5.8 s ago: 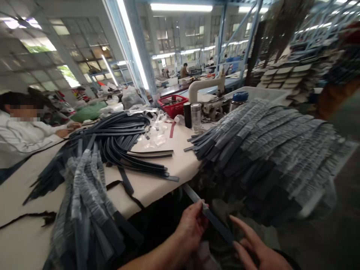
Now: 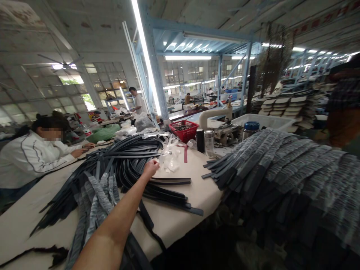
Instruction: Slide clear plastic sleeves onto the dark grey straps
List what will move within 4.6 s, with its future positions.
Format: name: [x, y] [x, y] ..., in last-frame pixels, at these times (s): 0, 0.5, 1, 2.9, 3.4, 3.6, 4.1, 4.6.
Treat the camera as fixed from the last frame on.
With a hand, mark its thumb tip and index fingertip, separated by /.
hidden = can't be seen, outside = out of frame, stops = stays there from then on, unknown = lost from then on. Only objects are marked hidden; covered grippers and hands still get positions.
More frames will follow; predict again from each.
clear plastic sleeve: [163, 157] [168, 198] [165, 200] [169, 205] [167, 204] [169, 205] [169, 208] [175, 214]
dark grey strap: hidden hidden hidden outside outside outside outside [228, 269]
left hand: [161, 162]/[160, 163] [164, 208]/[162, 213] [170, 235]/[173, 243] [186, 218]/[188, 220] [185, 219]/[187, 216] [189, 224]/[192, 223] [190, 227]/[193, 228] [196, 234]/[199, 236]

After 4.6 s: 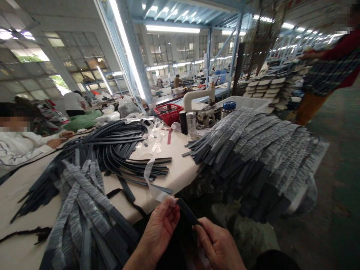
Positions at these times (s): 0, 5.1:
clear plastic sleeve: [152, 186] [201, 225]
left hand: [170, 199]/[172, 200] [199, 204]/[201, 200]

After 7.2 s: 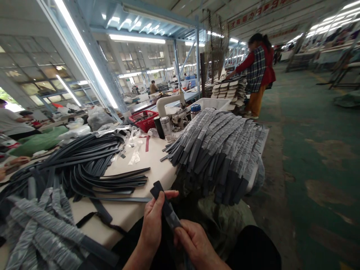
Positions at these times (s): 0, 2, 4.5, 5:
clear plastic sleeve: [177, 229] [14, 237] hidden hidden
dark grey strap: [175, 225] [14, 237] hidden hidden
clear plastic sleeve: hidden hidden [119, 152] [131, 173]
left hand: [163, 192]/[172, 193] [20, 170]/outside [117, 156]/[117, 158] [135, 183]/[137, 184]
right hand: [176, 228]/[176, 247] outside unknown

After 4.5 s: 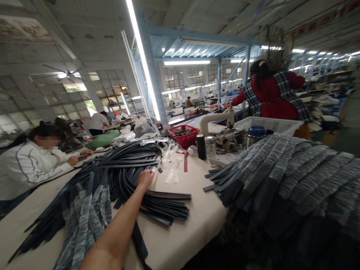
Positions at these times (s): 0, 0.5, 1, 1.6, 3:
clear plastic sleeve: [158, 167] [174, 201] [194, 231] [209, 266] [207, 245]
dark grey strap: hidden hidden hidden [218, 254] outside
left hand: [156, 171]/[155, 172] [178, 218]/[179, 220] [212, 266]/[214, 269] outside [209, 253]/[214, 258]

